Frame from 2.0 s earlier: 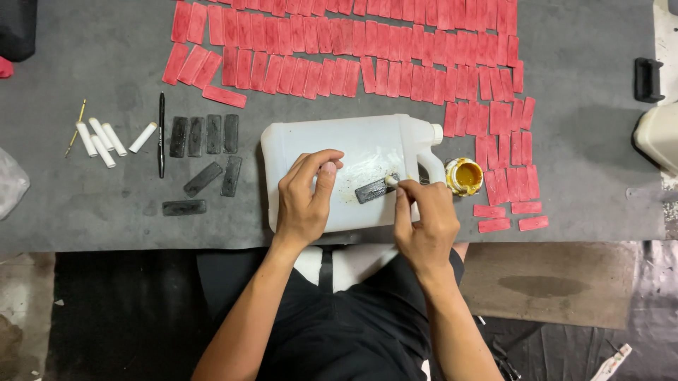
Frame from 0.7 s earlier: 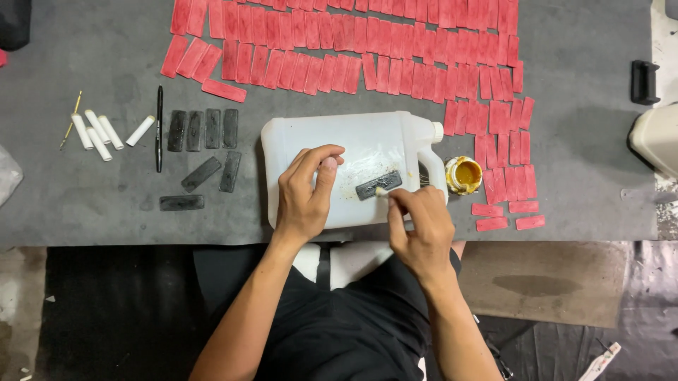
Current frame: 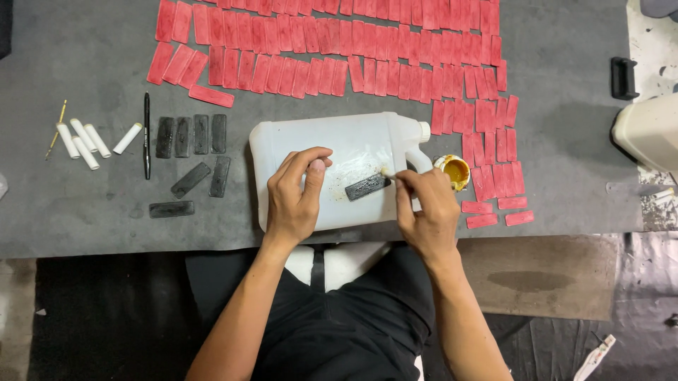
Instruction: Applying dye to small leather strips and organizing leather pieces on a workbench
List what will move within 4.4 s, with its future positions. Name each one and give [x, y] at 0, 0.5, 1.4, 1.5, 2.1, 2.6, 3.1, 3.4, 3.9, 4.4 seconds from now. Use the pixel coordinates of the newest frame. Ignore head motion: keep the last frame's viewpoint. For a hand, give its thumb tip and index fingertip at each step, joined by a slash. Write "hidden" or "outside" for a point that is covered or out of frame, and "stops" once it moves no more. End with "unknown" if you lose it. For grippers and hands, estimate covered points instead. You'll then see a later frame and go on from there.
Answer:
black leather strip: [367, 186] [367, 186] [371, 195] [371, 197] [372, 192] [375, 194] [297, 155] [219, 136] [237, 132] [241, 135]
white applicator stick: [392, 176] [393, 192] [422, 223] [422, 224] [421, 223] [428, 221] [429, 223] [416, 223] [420, 220] [432, 212]
left hand: [316, 160]/[331, 154] [318, 163]/[332, 156] [355, 223]/[357, 206] [356, 220]/[359, 206] [347, 213]/[358, 204] [359, 217]/[367, 192] [283, 188]/[261, 159] [213, 150]/[196, 130] [232, 155]/[224, 135] [226, 156]/[217, 140]
right hand: [400, 177]/[398, 176] [398, 198]/[393, 196] [433, 230]/[433, 220] [433, 232]/[433, 221] [433, 232]/[433, 225] [438, 231]/[438, 225] [439, 233]/[438, 228] [426, 233]/[424, 227] [430, 231]/[428, 222] [437, 228]/[442, 216]

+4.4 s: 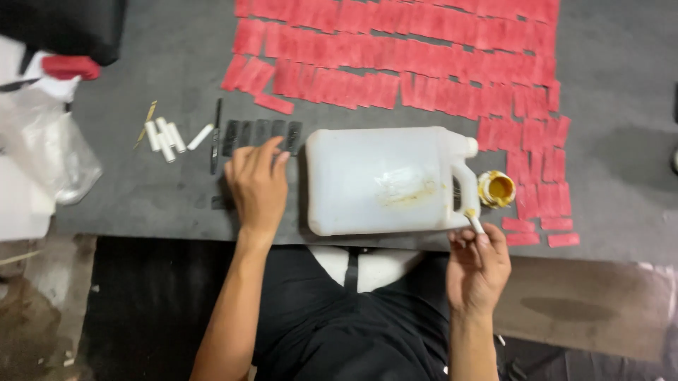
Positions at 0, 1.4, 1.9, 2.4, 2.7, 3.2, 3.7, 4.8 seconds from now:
white applicator stick: [475, 222] outside outside outside stops
small glass glue jar: [495, 190] [495, 190] [495, 190] [495, 190] [495, 190] [495, 190] [530, 199] [405, 202]
glue-stained round jar lid: [499, 188] [499, 188] [499, 188] [499, 188] [499, 188] [499, 188] [545, 198] [408, 190]
right hand: [480, 237]/[486, 226] outside outside outside [538, 209]/[558, 190] [481, 211]/[540, 172] [508, 213]/[599, 167] [404, 229]/[437, 173]

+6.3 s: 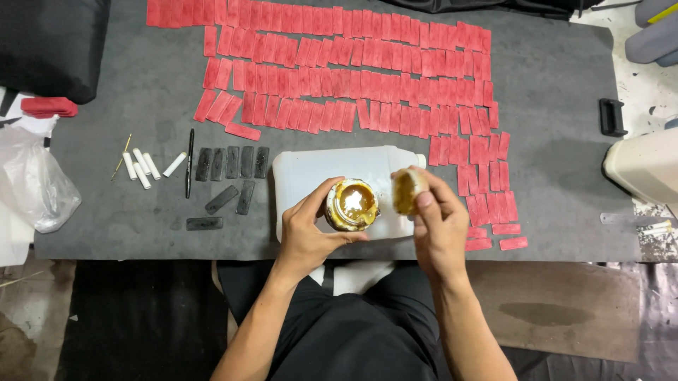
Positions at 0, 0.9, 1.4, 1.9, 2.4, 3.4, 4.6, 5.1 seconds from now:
translucent white plastic jerry can: [352, 190] [352, 190] [352, 190] [352, 190] [352, 190] [352, 190] [353, 197] [342, 201]
small glass glue jar: [351, 205] [353, 211] [356, 212] [353, 230] [353, 235] [360, 235] [438, 201] [438, 201]
glue-stained round jar lid: [406, 192] [358, 209] [359, 210] [352, 241] [352, 245] [359, 241] [444, 199] [444, 199]
left hand: [370, 238]/[340, 179] [370, 226]/[346, 185] [374, 231]/[340, 187] [352, 224]/[321, 180] [347, 214]/[347, 191] [366, 198]/[375, 191] [312, 205]/[283, 179] [284, 207]/[260, 189]
right hand: [414, 198]/[417, 170] [351, 224]/[358, 186] [366, 230]/[365, 174] [346, 255]/[377, 196] [346, 259]/[378, 200] [359, 254]/[384, 214] [460, 214]/[476, 204] [410, 233]/[412, 223]

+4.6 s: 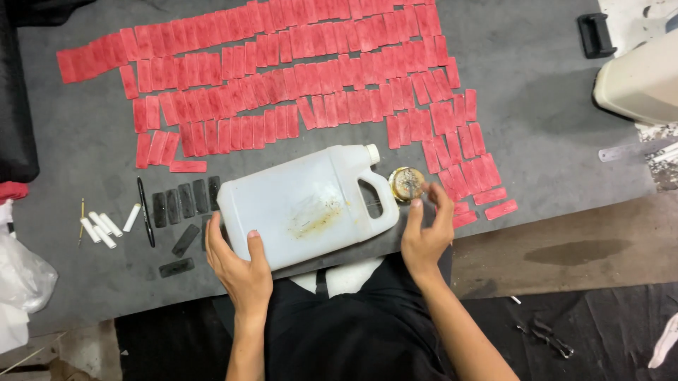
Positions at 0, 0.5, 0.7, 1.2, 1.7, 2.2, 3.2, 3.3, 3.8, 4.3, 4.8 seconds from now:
translucent white plastic jerry can: [305, 207] [297, 213] [308, 254] [522, 146] [543, 70] [545, 18] [554, 27] stops
small glass glue jar: [406, 184] [406, 184] [406, 184] [406, 184] [406, 184] [406, 184] [542, 132] [541, 131] [538, 135] stops
glue-stained round jar lid: [408, 183] [408, 183] [408, 183] [408, 183] [408, 183] [408, 183] [553, 129] stops
left hand: [253, 234]/[217, 215] [225, 243]/[202, 228] [219, 280]/[207, 257] [262, 226]/[248, 202] [328, 189]/[311, 168] [341, 182]/[319, 160] [355, 184]/[345, 160] [353, 184]/[343, 160] [285, 201]/[276, 219] [280, 209]/[280, 211] [283, 210]/[283, 215]
right hand: [420, 200]/[435, 185] [374, 230]/[378, 216] [386, 276]/[387, 268] [546, 241]/[556, 208] [544, 141]/[548, 141] [543, 65]/[540, 66] [525, 135]/[578, 115] [521, 134]/[573, 115] [321, 110]/[329, 87] [66, 68]/[60, 41] [75, 77]/[49, 53]

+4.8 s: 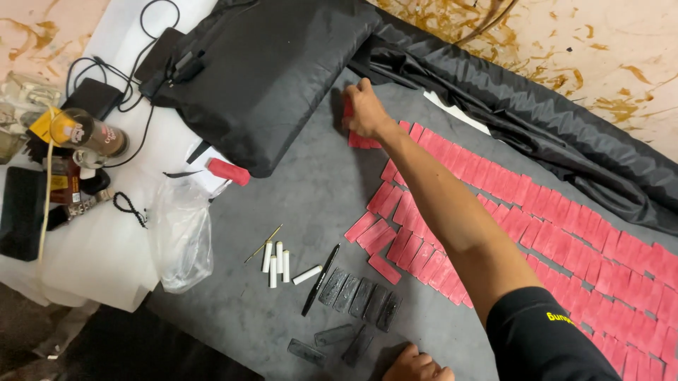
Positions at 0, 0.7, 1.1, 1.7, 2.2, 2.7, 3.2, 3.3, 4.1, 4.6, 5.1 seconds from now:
red leather strip: [349, 110] [458, 369] [456, 373] [454, 372] [466, 380] [466, 375] stops
small bunch of red leather strips: [366, 137] [366, 137] [366, 137] [366, 137] [366, 137] [367, 131] [333, 165] [317, 178] [315, 190] [393, 269] outside
left hand: [430, 376]/outside [440, 373]/[437, 373] outside/[448, 378] outside [455, 379]/outside [459, 380]/[452, 366] outside/[452, 366] outside/[451, 368] outside [436, 375]/[445, 376] outside
right hand: [344, 124]/[344, 98] [472, 348]/[464, 333] outside/[482, 375] outside/[483, 356] [493, 361]/[489, 354] [344, 150]/[361, 116] [309, 183]/[310, 173] [322, 190]/[304, 183] [330, 191]/[321, 180] [417, 278]/[412, 269] outside

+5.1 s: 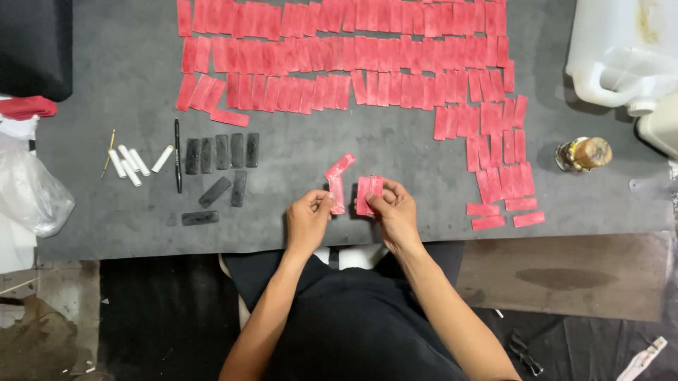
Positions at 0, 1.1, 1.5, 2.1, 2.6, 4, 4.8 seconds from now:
small bunch of red leather strips: [370, 196] [379, 199] [380, 198] [378, 196] [392, 177] stops
red leather strip: [336, 195] [333, 148] [336, 151] [335, 150] [321, 161] [369, 187] [365, 194]
left hand: [330, 198]/[334, 199] [327, 164]/[328, 157] [319, 162]/[332, 159] [315, 162]/[327, 161] [332, 184]/[338, 180] [327, 193]/[328, 184] [333, 194]/[337, 188]
right hand: [366, 196]/[375, 181] [378, 199]/[388, 182] [378, 197]/[386, 182] [382, 195]/[386, 182] [358, 175]/[347, 165] [376, 201]/[371, 193] [399, 186]/[406, 171]

